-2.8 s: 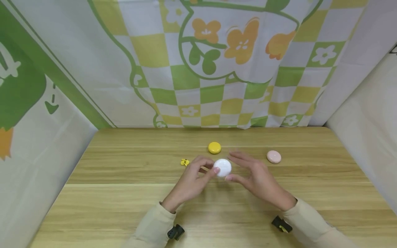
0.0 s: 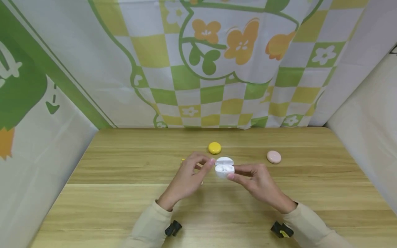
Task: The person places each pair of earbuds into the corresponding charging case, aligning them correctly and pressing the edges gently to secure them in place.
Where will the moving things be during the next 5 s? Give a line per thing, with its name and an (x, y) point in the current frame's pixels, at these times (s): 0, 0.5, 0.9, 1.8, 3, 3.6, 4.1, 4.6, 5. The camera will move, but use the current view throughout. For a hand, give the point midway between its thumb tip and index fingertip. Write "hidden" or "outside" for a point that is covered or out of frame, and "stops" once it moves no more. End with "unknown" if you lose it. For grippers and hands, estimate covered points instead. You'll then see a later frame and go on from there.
white earbud: hidden (191, 184) (191, 182) (188, 184) (188, 184) (188, 183) (191, 179) (196, 169) (201, 165)
left hand: (209, 162) (191, 171) (187, 183) (183, 180) (181, 180) (186, 186) (187, 181) (193, 172) (198, 166)

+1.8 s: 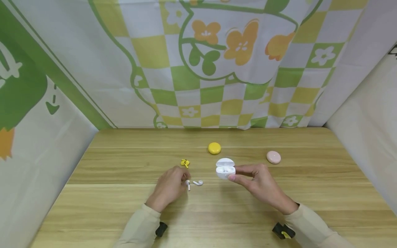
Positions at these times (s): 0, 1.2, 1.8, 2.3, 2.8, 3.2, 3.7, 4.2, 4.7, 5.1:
white earbud: (188, 184) (188, 185) (188, 183) (191, 180) (196, 170) (201, 165) (213, 164) (217, 166) (218, 167) (220, 171)
left hand: (183, 181) (181, 181) (186, 187) (187, 181) (193, 172) (198, 167) (210, 166) (214, 167) (214, 167) (211, 163)

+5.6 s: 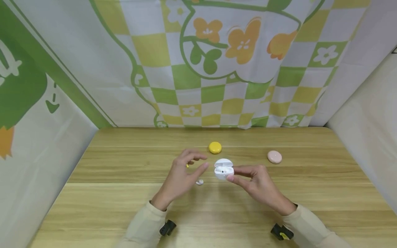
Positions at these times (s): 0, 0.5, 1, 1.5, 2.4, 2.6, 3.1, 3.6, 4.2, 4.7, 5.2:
white earbud: (200, 182) (200, 182) (201, 182) (200, 182) (200, 182) (200, 181) (201, 186) (201, 187) (201, 188) (203, 183) (204, 170)
left hand: (203, 162) (200, 176) (197, 182) (197, 180) (196, 183) (197, 183) (198, 177) (197, 186) (197, 189) (200, 184) (201, 172)

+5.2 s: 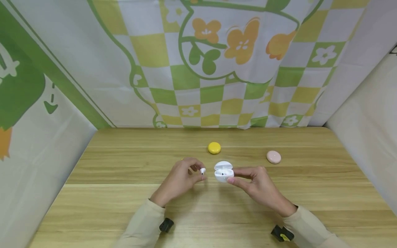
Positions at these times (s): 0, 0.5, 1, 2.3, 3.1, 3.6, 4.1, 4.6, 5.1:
white earbud: (203, 171) (211, 164) (221, 168) (224, 174) (225, 173) hidden hidden hidden hidden
left hand: (200, 172) (208, 165) (217, 170) (211, 160) (212, 167) (214, 171) (214, 171) (215, 173) (210, 167)

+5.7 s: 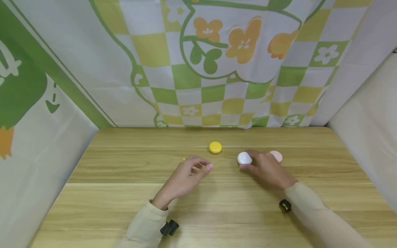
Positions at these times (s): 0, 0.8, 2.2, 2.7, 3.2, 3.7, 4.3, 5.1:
yellow charging case: (215, 147) (215, 147) (215, 147) (215, 147) (215, 147) (213, 152) (211, 158) (213, 164)
left hand: (206, 165) (204, 165) (198, 165) (199, 165) (199, 165) (199, 165) (198, 161) (205, 164)
right hand: (234, 161) (241, 156) (215, 147) (209, 146) (209, 147) (208, 150) (207, 157) (210, 163)

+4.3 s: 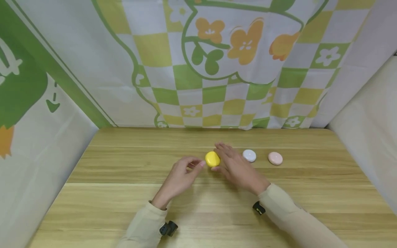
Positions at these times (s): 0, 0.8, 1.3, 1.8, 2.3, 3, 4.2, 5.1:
yellow charging case: (212, 159) (214, 165) (215, 164) (217, 166) (217, 167) (218, 169) (224, 166) (223, 168)
left hand: (199, 162) (206, 165) (207, 164) (209, 165) (211, 164) (209, 164) (183, 162) (182, 164)
right hand: (208, 158) (210, 164) (212, 164) (213, 169) (214, 169) (214, 172) (221, 171) (220, 173)

